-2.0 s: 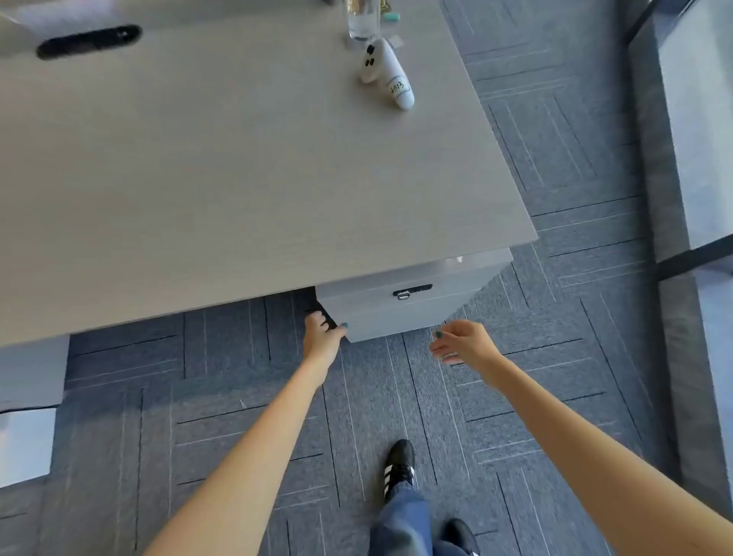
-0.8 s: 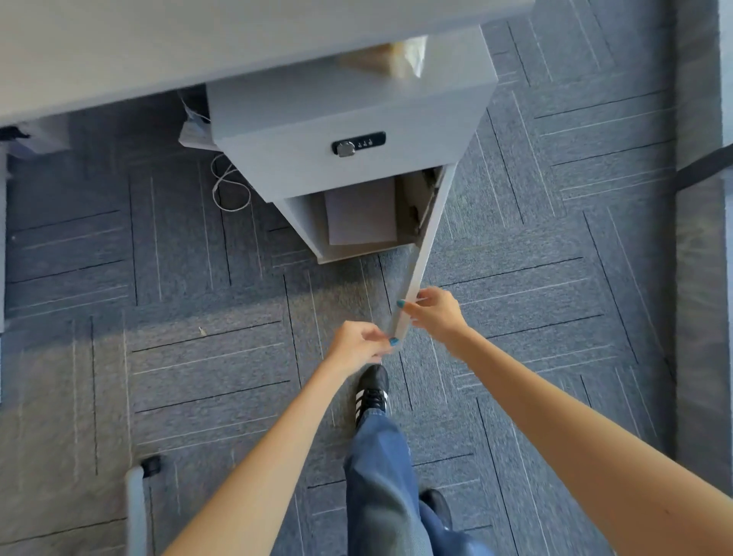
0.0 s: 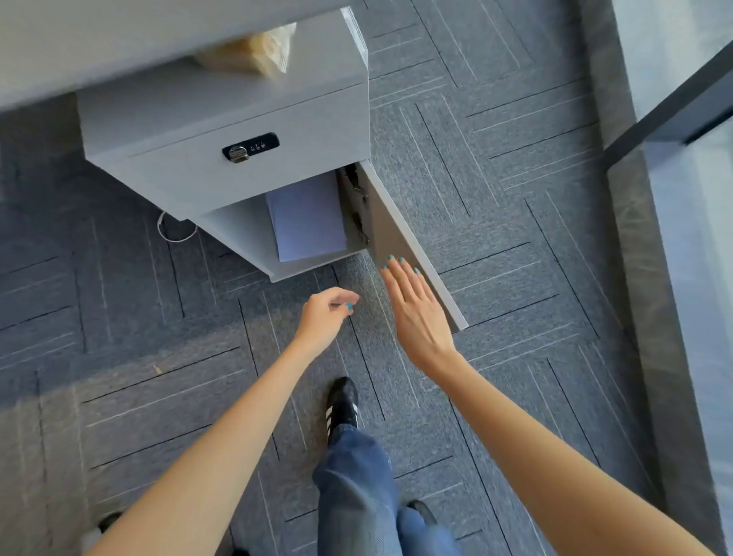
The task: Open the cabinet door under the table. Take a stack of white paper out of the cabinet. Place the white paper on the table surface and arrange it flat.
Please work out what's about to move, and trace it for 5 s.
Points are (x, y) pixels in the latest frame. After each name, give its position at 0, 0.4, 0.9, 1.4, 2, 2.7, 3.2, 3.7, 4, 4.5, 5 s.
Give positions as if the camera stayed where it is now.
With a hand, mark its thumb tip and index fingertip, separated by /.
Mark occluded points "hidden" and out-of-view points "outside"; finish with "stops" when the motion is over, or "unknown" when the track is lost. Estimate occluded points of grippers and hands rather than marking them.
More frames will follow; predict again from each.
grey cabinet door: (407, 243) (391, 248) stops
stack of white paper: (307, 218) (307, 218) (307, 218) (304, 219) (304, 218) (308, 246) (293, 296) (116, 410) outside hidden hidden
left hand: (342, 308)/(358, 300) (313, 270)/(324, 264) (295, 248)/(292, 235) (298, 247)/(295, 236) (294, 246)/(284, 249) (297, 267)/(300, 260) (274, 322)/(277, 319) (139, 443)/(163, 417) outside outside outside
right hand: (416, 308)/(392, 266) (360, 281)/(340, 261) (335, 244)/(341, 232) (333, 227)/(335, 229) (335, 241)/(332, 228) (348, 265)/(348, 250) (342, 331)/(348, 321) (325, 411)/(335, 424) (161, 356)/(169, 335) outside outside

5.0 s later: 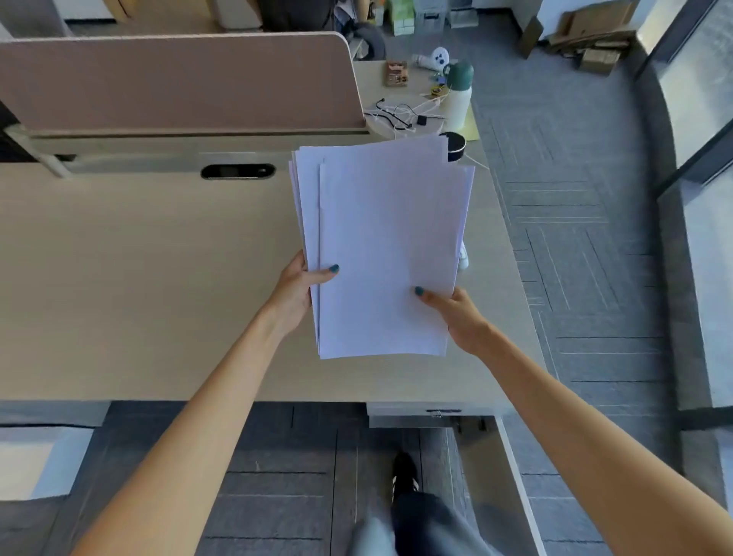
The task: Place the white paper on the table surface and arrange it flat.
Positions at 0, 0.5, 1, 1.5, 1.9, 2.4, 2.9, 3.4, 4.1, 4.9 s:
stack of white paper: (381, 248) (372, 209) (373, 232) (377, 226) (381, 225) (380, 227) (382, 227) (331, 241) (319, 256) (316, 250)
left hand: (340, 270)/(335, 248) (333, 232)/(334, 217) (335, 244)/(333, 218) (347, 229)/(342, 204) (310, 161)/(331, 178) (338, 208)/(319, 165) (349, 218)/(357, 203) (301, 200)/(304, 204) (292, 224)/(275, 225) (271, 264)/(265, 258)
right hand: (416, 293)/(411, 288) (403, 255)/(410, 247) (407, 245)/(406, 231) (408, 237)/(406, 217) (411, 237)/(409, 211) (411, 236)/(409, 212) (409, 220)/(405, 211) (359, 215)/(357, 215) (342, 232)/(357, 234) (349, 269)/(361, 257)

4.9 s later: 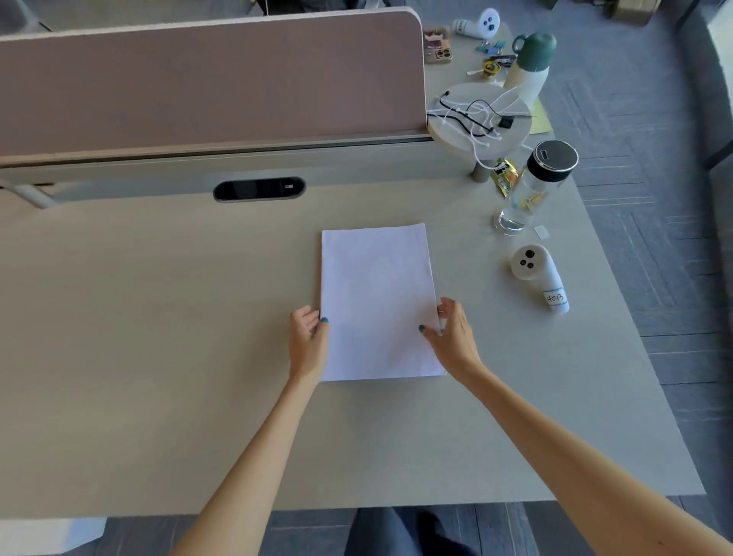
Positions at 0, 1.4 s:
left hand: (325, 324)/(313, 313) (356, 297)/(362, 268)
right hand: (424, 327)/(436, 307) (388, 294)/(385, 268)

